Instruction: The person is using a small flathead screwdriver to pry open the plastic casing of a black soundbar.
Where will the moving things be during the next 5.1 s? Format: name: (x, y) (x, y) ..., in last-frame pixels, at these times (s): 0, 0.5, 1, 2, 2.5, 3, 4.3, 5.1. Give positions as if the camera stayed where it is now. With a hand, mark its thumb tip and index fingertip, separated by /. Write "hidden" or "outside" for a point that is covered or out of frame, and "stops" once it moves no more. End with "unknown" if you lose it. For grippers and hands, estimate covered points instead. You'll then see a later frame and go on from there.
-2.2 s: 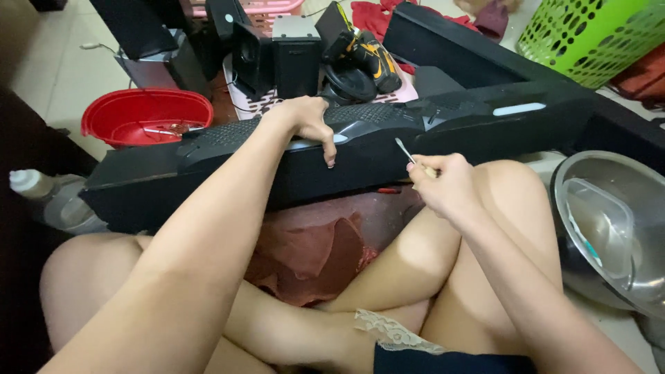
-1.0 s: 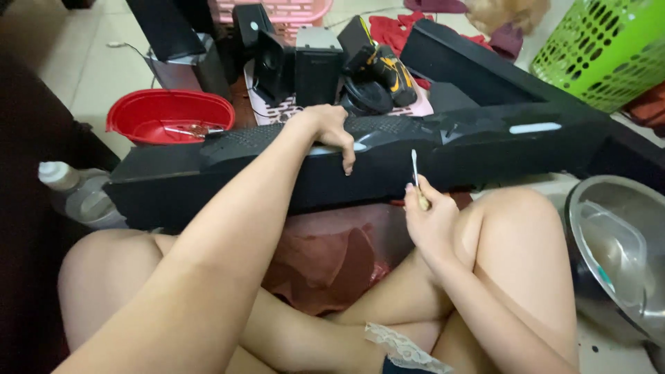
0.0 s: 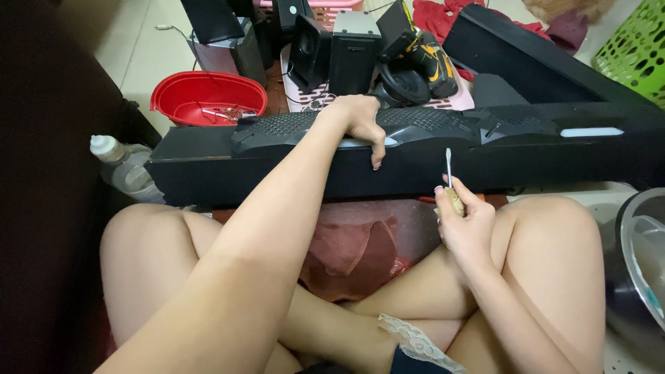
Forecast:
small flathead screwdriver with tan handle: (452, 187) (451, 188) (453, 189) (431, 188) (429, 180) (432, 182) (487, 186) (496, 184)
right hand: (443, 192)/(446, 178) (441, 191)/(446, 177) (440, 194)/(449, 179) (427, 197)/(428, 179) (429, 186)/(428, 174) (429, 191)/(431, 175) (482, 193)/(488, 174) (487, 192)/(487, 169)

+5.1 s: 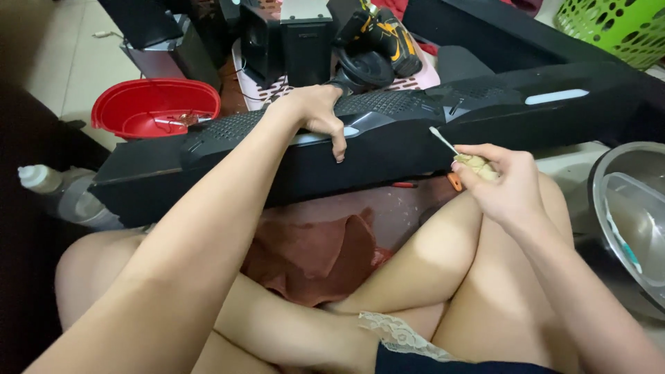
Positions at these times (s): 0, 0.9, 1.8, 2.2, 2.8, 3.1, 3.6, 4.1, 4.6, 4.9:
small flathead screwdriver with tan handle: (464, 158) (453, 169) (454, 160) (448, 170) (435, 163) (445, 146) (435, 158) (449, 145) (440, 147) (440, 132)
left hand: (343, 164)/(337, 103) (387, 141)/(366, 106) (394, 144)/(366, 111) (395, 142)/(366, 109) (394, 142)/(367, 108) (392, 143)/(367, 102) (392, 145)/(373, 100) (395, 149)/(374, 105) stops
right hand: (457, 167)/(454, 143) (450, 179)/(449, 158) (448, 169)/(446, 154) (442, 179)/(445, 158) (428, 172)/(431, 155) (441, 155)/(439, 140) (425, 163)/(430, 143) (440, 152)/(442, 136) (430, 151)/(435, 135) (438, 134)/(435, 130)

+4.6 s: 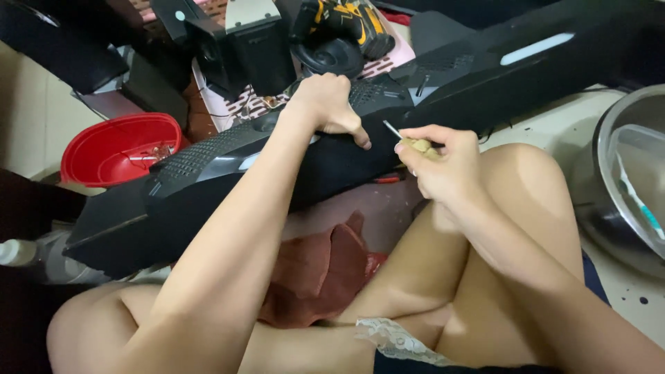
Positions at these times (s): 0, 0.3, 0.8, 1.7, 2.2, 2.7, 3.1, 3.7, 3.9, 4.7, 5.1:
small flathead screwdriver with tan handle: (410, 142) (403, 129) (395, 141) (395, 170) (401, 152) (396, 160) (399, 161) (397, 160) (396, 161) (384, 160) (386, 146)
long black soundbar with mesh grille: (339, 145) (337, 145) (337, 148) (340, 151) (343, 152) (345, 152) (340, 152) stops
right hand: (401, 149)/(404, 131) (401, 133)/(399, 127) (393, 136)/(399, 142) (387, 140)/(396, 178) (391, 150)/(410, 172) (388, 138)/(403, 168) (382, 161)/(395, 178) (391, 170)/(394, 172) (393, 166)/(390, 169) (368, 156)/(374, 176) (376, 152)/(383, 166)

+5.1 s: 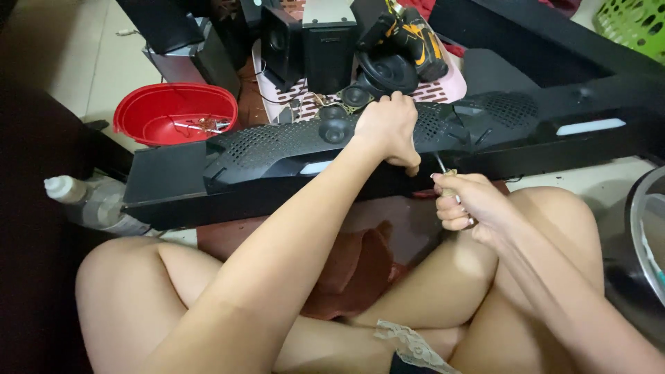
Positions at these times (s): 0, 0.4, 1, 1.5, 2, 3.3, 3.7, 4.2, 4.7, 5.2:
small flathead screwdriver with tan handle: (447, 171) (446, 173) (439, 168) (443, 175) (443, 173) (450, 190) (455, 195) (459, 197) (451, 200) (469, 201)
long black soundbar with mesh grille: (392, 168) (391, 170) (392, 169) (390, 174) (423, 147) (397, 162) (403, 165) (401, 165) (396, 165) (403, 160)
left hand: (413, 170)/(399, 113) (414, 172)/(400, 114) (413, 163)/(401, 115) (409, 169)/(394, 114) (411, 164)/(395, 108) (250, 226)/(213, 151) (254, 227)/(219, 150) (252, 225)/(216, 151) (248, 225)/(212, 152) (251, 219)/(212, 146)
right hand: (435, 174)/(439, 190) (437, 177)/(445, 188) (432, 175)/(434, 180) (431, 158)/(435, 180) (436, 131)/(435, 186) (443, 163)/(447, 194) (455, 156)/(446, 203) (455, 158)/(457, 205) (457, 152)/(442, 209) (474, 175)/(466, 208)

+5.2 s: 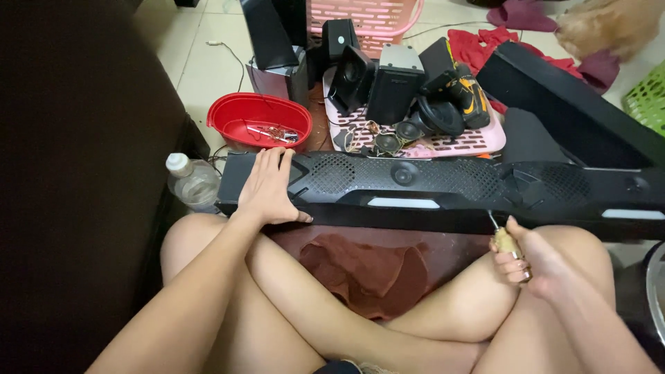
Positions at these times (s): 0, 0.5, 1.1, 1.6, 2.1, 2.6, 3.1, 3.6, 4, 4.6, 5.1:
small flathead screwdriver with tan handle: (503, 239) (501, 232) (503, 234) (493, 239) (495, 241) (495, 268) (461, 245) (447, 240) (452, 238) (457, 232) (458, 234)
right hand: (511, 217)/(500, 244) (506, 186)/(499, 237) (510, 187)/(495, 244) (503, 219)/(481, 248) (501, 225)/(492, 244) (501, 253)/(485, 279) (468, 242)/(453, 268) (453, 239)/(440, 264) (457, 239)/(441, 260) (460, 228)/(453, 254) (455, 225)/(452, 250)

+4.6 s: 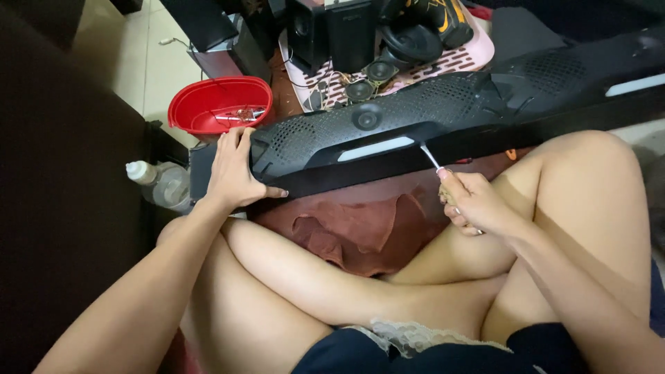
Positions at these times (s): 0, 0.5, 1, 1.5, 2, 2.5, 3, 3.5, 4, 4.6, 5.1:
small flathead screwdriver with tan handle: (441, 173) (442, 176) (444, 172) (444, 165) (440, 161) (430, 149) (431, 156) (434, 166) (427, 199) (423, 188) (417, 162)
right hand: (442, 168)/(442, 198) (437, 167)/(440, 195) (434, 151)/(444, 175) (434, 146)/(443, 170) (444, 187)/(458, 173) (454, 174)/(447, 170) (450, 187)/(437, 156) (447, 206)/(440, 164) (433, 221)/(420, 182) (431, 209)/(417, 174) (439, 188)/(415, 168)

